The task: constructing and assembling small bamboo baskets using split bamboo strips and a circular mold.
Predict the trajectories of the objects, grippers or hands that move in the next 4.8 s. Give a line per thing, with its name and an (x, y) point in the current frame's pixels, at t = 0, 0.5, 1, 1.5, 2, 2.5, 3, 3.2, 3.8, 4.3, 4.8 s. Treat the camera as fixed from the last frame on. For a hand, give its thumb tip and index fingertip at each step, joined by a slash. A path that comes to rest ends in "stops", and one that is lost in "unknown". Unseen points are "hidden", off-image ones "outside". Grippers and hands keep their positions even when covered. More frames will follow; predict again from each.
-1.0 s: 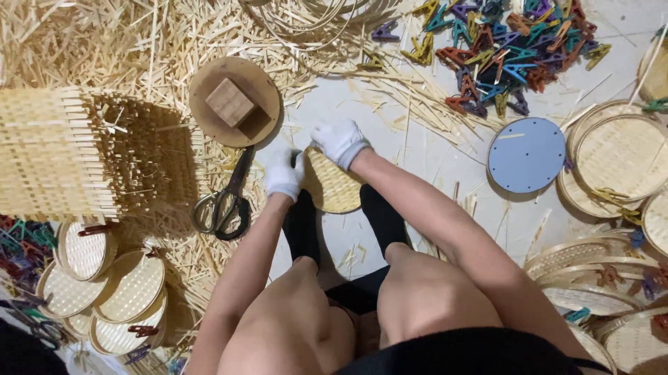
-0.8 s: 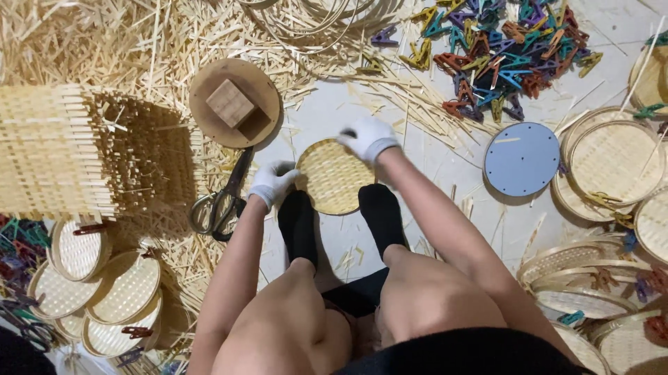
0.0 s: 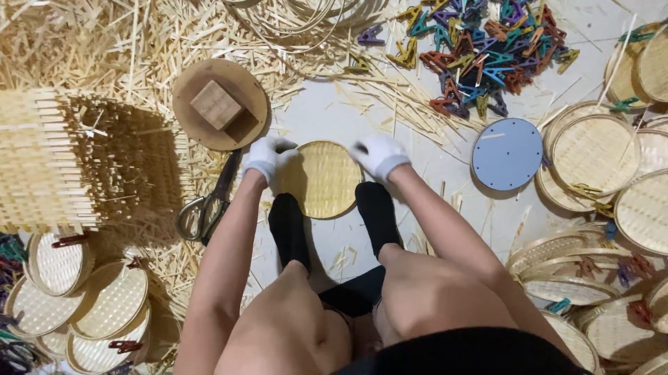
small round woven bamboo basket: (323, 179) (324, 165) (329, 181) (325, 183) (324, 170) (328, 183) (328, 166) (332, 168) (336, 167) (338, 166) (336, 174)
long thin bamboo strip: hidden hidden hidden hidden hidden hidden hidden hidden hidden (498, 224) (473, 216)
left hand: (294, 155)/(293, 148) (296, 144)/(294, 137) (304, 151)/(303, 149) (302, 154)/(301, 150) (299, 146)/(299, 141) (297, 157)/(294, 155) (297, 159)/(290, 152) (296, 162)/(292, 159) (299, 163)/(293, 163) (305, 164)/(296, 160) (302, 159)/(296, 155)
right hand: (349, 159)/(356, 156) (350, 145)/(353, 142) (328, 143)/(330, 140) (341, 147)/(342, 143) (340, 140)/(341, 137) (319, 142)/(319, 141) (346, 140)/(346, 134) (407, 176)/(412, 166) (463, 264)/(480, 262) (497, 218)/(501, 212) (465, 200)/(473, 195)

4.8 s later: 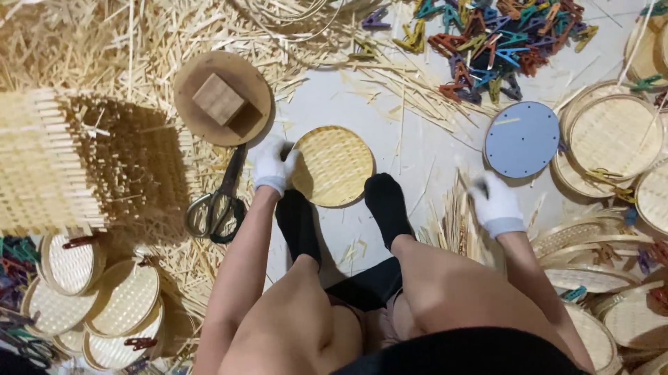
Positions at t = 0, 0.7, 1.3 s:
long thin bamboo strip: (473, 203) (439, 79) (428, 90)
left hand: (297, 152)/(290, 148) (293, 166)/(287, 168) (298, 164)/(291, 158)
right hand: (464, 187)/(473, 182) (331, 138)/(320, 134) (328, 141)/(318, 134)

